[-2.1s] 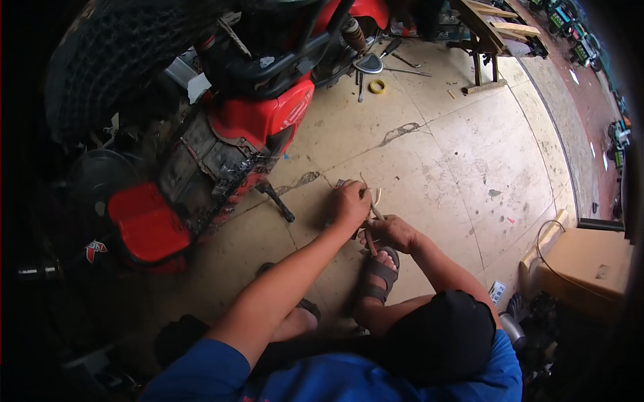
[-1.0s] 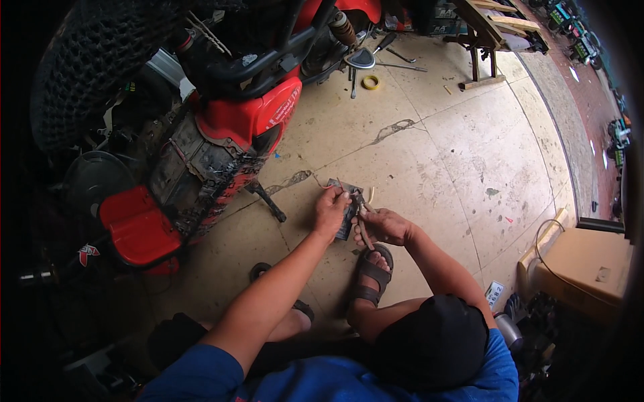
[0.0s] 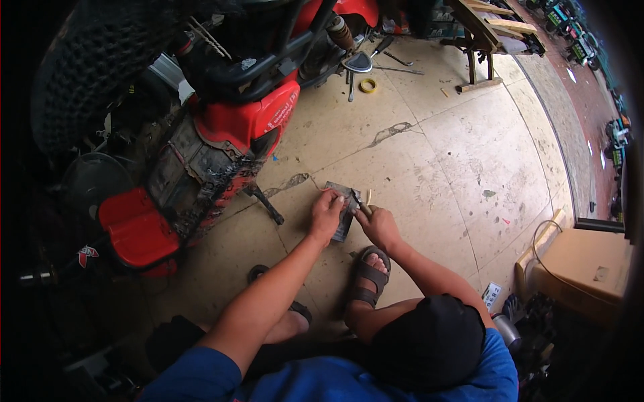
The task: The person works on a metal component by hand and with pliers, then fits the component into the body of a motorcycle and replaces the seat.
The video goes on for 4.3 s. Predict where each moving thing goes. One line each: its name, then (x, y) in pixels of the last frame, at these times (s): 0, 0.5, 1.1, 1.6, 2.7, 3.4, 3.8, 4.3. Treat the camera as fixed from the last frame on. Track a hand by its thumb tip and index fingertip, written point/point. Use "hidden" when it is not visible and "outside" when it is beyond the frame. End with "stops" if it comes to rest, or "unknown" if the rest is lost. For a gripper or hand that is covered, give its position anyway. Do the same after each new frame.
pliers: (362, 208) (353, 217) (441, 185) (385, 198) (374, 196) (347, 216) (346, 211) (343, 205)
left hand: (342, 197)/(344, 197) (320, 203)/(324, 203) (324, 225)/(328, 223) (326, 219)/(330, 218) (325, 222)/(327, 220) (322, 187)/(326, 182) stops
right hand: (355, 210)/(368, 218) (352, 225)/(359, 228) (404, 186)/(419, 182) (370, 205)/(383, 207) (360, 205)/(365, 219) (347, 216)/(341, 230) (351, 203)/(342, 220) (351, 196)/(343, 218)

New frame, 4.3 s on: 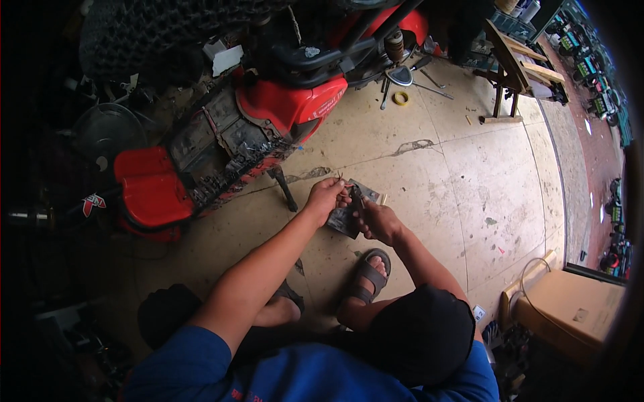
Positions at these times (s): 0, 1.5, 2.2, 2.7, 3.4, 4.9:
pliers: (359, 204) (388, 203) (510, 179) (456, 174) (417, 293) (361, 381)
short thin wire: (341, 180) (306, 171) hidden hidden hidden hidden
left hand: (342, 181)/(348, 184) (302, 181)/(309, 182) (300, 192)/(312, 181) (234, 163)/(238, 160) (264, 275)/(270, 261) (292, 385)/(295, 377)
right hand: (368, 198)/(356, 217) (375, 207)/(375, 206) (506, 177)/(493, 150) (449, 172)/(439, 161) (386, 314)/(394, 291) (352, 398)/(355, 390)

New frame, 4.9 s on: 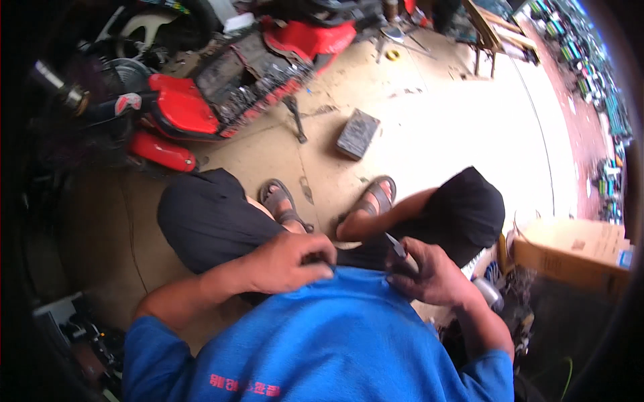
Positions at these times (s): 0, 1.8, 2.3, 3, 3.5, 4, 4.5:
pliers: (401, 253) (355, 106) (436, 102) (453, 107) (414, 119) (412, 128) (402, 122)
dark grey battery block: (223, 76) (226, 73) (234, 66) (372, 117) (372, 119) (364, 117) (364, 117)
left hand: (327, 274)/(329, 263) (247, 93)/(228, 61) (234, 91)/(217, 58) (368, 137)/(360, 105) (378, 118)/(376, 109) (380, 110)/(377, 107) (378, 109)/(375, 107)
right hand: (394, 278)/(395, 266) (343, 113)/(341, 112) (425, 107)/(414, 100) (447, 108)/(439, 101) (409, 121)/(401, 123) (405, 131)/(408, 144) (399, 123)/(402, 135)

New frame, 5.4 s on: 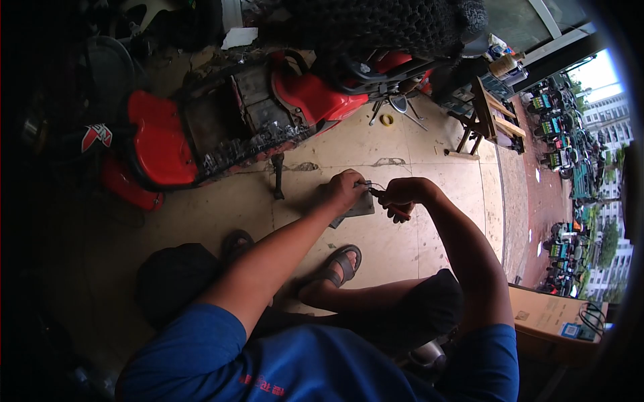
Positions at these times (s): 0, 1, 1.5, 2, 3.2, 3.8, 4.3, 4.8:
pliers: (385, 198) (376, 202) (422, 200) (398, 180) (399, 204) (397, 204) (387, 203) (376, 210)
short thin wire: (370, 184) (353, 169) hidden hidden hidden hidden hidden hidden
left hand: (364, 188)/(362, 183) (351, 177)/(351, 175) (338, 172)/(338, 170) (230, 42)/(224, 41) (227, 110)/(221, 110) (233, 130)/(229, 116) (264, 145)/(263, 134) (245, 190)/(266, 166)
right hand: (382, 202)/(390, 209) (377, 209)/(384, 212) (414, 207)/(421, 214) (417, 204)/(422, 212) (395, 213)/(404, 216) (397, 216)/(406, 217) (389, 215)/(397, 214) (378, 220)/(384, 222)

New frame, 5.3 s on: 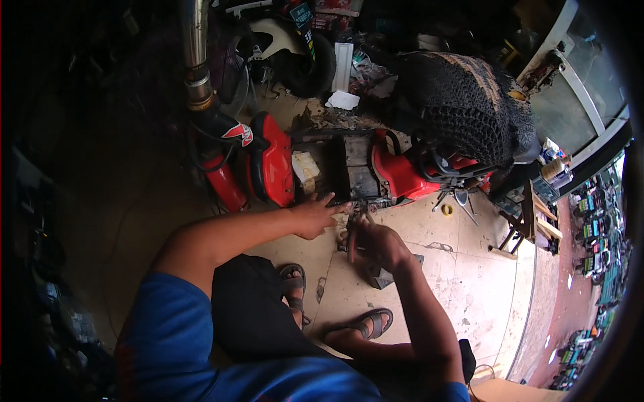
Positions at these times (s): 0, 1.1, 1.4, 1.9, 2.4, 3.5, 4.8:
pliers: (360, 229) (343, 206) (334, 207) (316, 198) (326, 199) (381, 292) (396, 305)
dark grey battery block: (362, 182) (362, 182) (362, 182) (349, 179) (346, 179) (413, 253) (408, 248)
left hand: (320, 231)/(337, 224) (319, 210)/(326, 211) (322, 198)/(328, 197) (314, 162)/(311, 158) (337, 165)/(321, 164) (402, 246)/(402, 241) (407, 239)/(407, 246)
right hand: (365, 228)/(352, 234) (347, 198)/(336, 200) (348, 198)/(338, 203) (325, 193)/(315, 196) (330, 191)/(322, 194) (379, 290)/(367, 293) (403, 302)/(397, 302)

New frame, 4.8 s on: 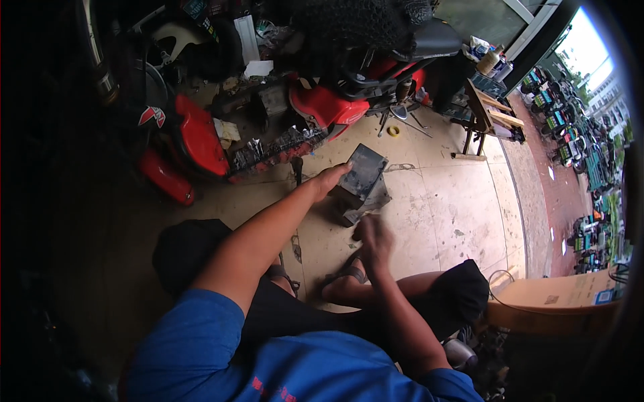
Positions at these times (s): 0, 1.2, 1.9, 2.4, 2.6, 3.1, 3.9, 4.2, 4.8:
pliers: (365, 227) (377, 212) (362, 210) (388, 205) (395, 194) (388, 212) (404, 194) (403, 190) (395, 189)
left hand: (355, 163)/(360, 172) (349, 163)/(354, 169) (350, 162)/(355, 168) (349, 163)/(350, 166) stops
right hand: (370, 220)/(365, 224) (366, 214)/(355, 224) (355, 214)/(348, 225) (391, 209)/(381, 217) (387, 200)/(377, 211) (391, 211)/(382, 220) (394, 203)/(382, 210) (393, 204)/(384, 211) (390, 194)/(379, 206)

